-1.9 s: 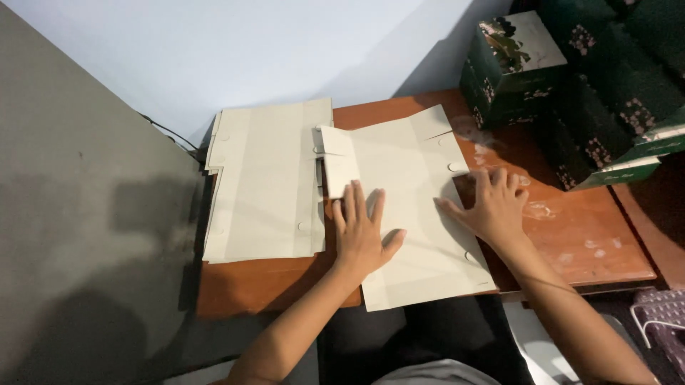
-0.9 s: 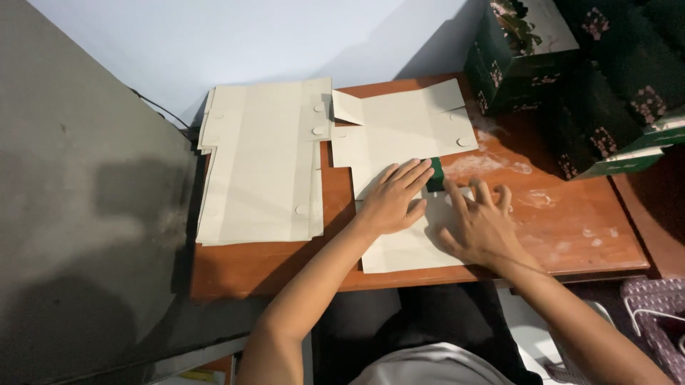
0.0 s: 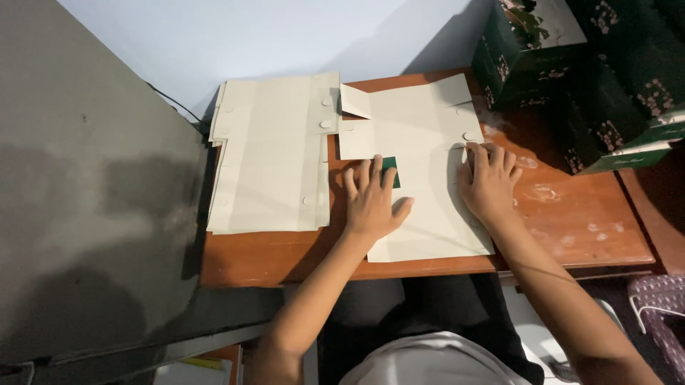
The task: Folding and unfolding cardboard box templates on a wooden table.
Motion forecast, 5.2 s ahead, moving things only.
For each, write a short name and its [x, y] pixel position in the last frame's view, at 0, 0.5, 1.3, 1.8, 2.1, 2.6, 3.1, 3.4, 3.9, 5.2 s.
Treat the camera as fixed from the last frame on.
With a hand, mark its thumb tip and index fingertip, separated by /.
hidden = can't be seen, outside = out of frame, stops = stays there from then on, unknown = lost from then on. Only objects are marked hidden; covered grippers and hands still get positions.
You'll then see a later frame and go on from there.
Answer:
green and cream cardboard box template: [418, 169] [413, 173] [412, 174] [419, 154] [414, 157] [415, 154] [415, 155] [419, 160] [414, 160] [412, 158]
left hand: [411, 203]/[393, 171] [389, 199]/[384, 187] [417, 228]/[394, 192] [438, 207]/[454, 177] [444, 210]/[446, 182] [443, 206]/[449, 177] [436, 205]/[451, 172] [417, 226]/[359, 186] [412, 233]/[390, 202] [451, 283]/[421, 228]
right hand: [463, 171]/[470, 148] [464, 169]/[469, 151] [454, 205]/[482, 190] [441, 230]/[448, 198] [439, 234]/[455, 167] [447, 259]/[463, 204] [448, 228]/[463, 179] [476, 203]/[511, 172] [466, 219]/[470, 186] [463, 242]/[487, 227]

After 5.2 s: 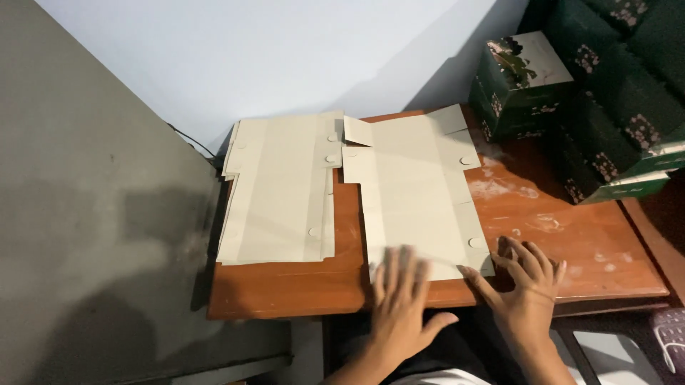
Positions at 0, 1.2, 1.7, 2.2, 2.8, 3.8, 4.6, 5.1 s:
green and cream cardboard box template: [414, 192] [419, 191] [426, 186] [438, 185] [416, 184] [425, 187] [419, 184] [419, 184]
left hand: [458, 317]/[425, 261] [470, 320]/[453, 259] [391, 283]/[390, 267] [425, 280]/[408, 267] [392, 275]/[385, 258] [412, 276]/[402, 248] [423, 256]/[413, 246] [398, 261]/[384, 250]
right hand: [468, 274]/[492, 260] [467, 297]/[475, 259] [451, 267]/[463, 233] [433, 271]/[453, 224] [397, 264]/[380, 233] [440, 278]/[434, 243] [431, 247]/[435, 217] [471, 256]/[477, 241]

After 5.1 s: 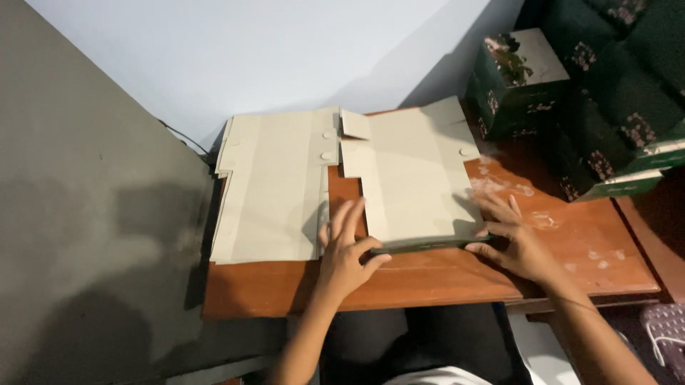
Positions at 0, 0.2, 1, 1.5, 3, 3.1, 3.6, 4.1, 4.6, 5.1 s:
green and cream cardboard box template: [413, 182] [406, 189] [398, 179] [406, 187] [398, 159] [400, 158] [400, 157] [400, 159] [410, 171] [407, 197]
left hand: [393, 259]/[379, 249] [381, 235]/[369, 222] [407, 228]/[398, 208] [387, 234]/[350, 199] [397, 192]/[381, 167] [395, 194]/[378, 168] [374, 201]/[342, 167] [385, 198]/[347, 174] [353, 213]/[360, 216] [382, 181]/[380, 146]
right hand: [465, 254]/[471, 239] [470, 229]/[477, 216] [410, 223]/[411, 181] [435, 223]/[459, 172] [398, 196]/[421, 140] [399, 197]/[425, 139] [439, 187]/[466, 130] [453, 188]/[461, 171] [450, 204]/[450, 173] [466, 233]/[448, 233]

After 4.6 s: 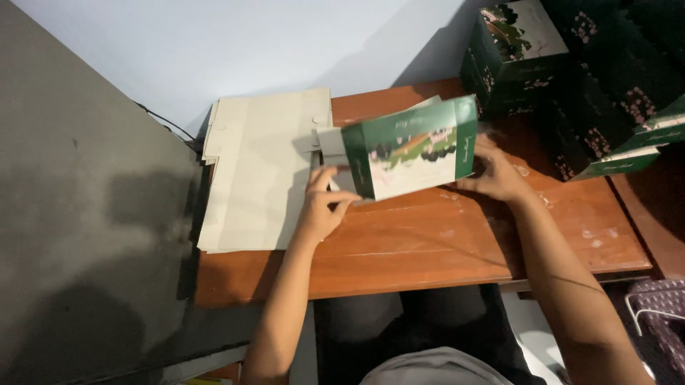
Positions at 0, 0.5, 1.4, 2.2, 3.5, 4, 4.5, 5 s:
green and cream cardboard box template: [405, 152] [402, 179] [409, 215] [418, 220] [413, 202] [387, 191] [405, 177] [414, 176]
left hand: [347, 197]/[354, 200] [376, 163]/[373, 127] [390, 179]/[390, 155] [371, 164]/[361, 149] [379, 230]/[380, 232] [377, 222]/[379, 222] [399, 204]/[401, 202] [436, 215]/[441, 196]
right hand: [445, 185]/[446, 154] [462, 215]/[444, 216] [397, 186]/[391, 153] [451, 167]/[466, 117] [446, 173]/[441, 161] [401, 147]/[392, 117] [401, 245]/[424, 232] [399, 235]/[419, 216]

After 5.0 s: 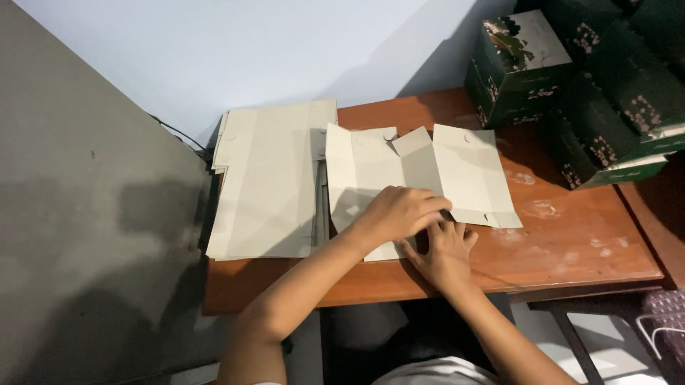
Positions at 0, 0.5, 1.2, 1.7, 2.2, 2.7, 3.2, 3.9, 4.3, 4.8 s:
green and cream cardboard box template: [417, 184] [399, 185] [379, 175] [378, 181] stops
left hand: [440, 222]/[444, 204] [411, 206]/[415, 199] [404, 196]/[404, 187] [407, 198]/[409, 191] [410, 203]/[412, 197] [412, 204]/[417, 200] [410, 204]/[410, 207] [412, 203]/[412, 199] [409, 205]/[413, 200] [407, 205]/[413, 195]
right hand: [404, 243]/[423, 224] [433, 232]/[448, 222] [428, 208]/[440, 194] [428, 208]/[435, 195] [423, 207]/[428, 200] [425, 207]/[431, 206] stops

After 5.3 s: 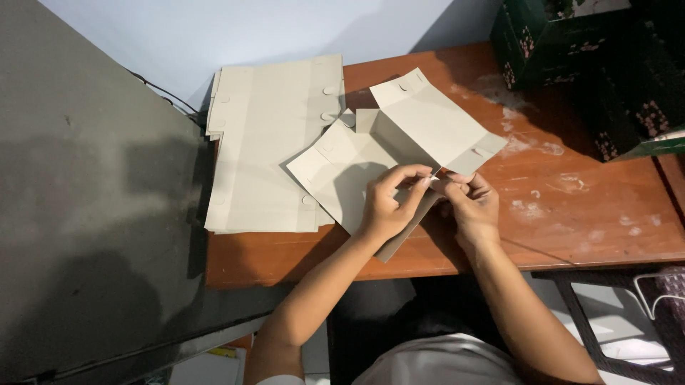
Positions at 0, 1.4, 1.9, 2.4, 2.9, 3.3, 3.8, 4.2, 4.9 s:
green and cream cardboard box template: [392, 158] [386, 163] [407, 167] [429, 156] [437, 158] [431, 147] [430, 140] stops
left hand: [428, 176]/[431, 171] [418, 217]/[418, 193] [416, 251]/[406, 248] [397, 124]/[390, 120] [385, 151]/[387, 130] [379, 150]/[376, 133] [358, 137]/[370, 132] [369, 135]/[377, 139] [377, 135]/[379, 144]
right hand: [439, 182]/[448, 179] [440, 190]/[439, 185] [473, 190]/[466, 178] [482, 142]/[485, 142] [377, 164]/[399, 137] [392, 133]/[395, 131] [390, 146]/[395, 143] [389, 143]/[389, 132] [393, 147]/[386, 135]

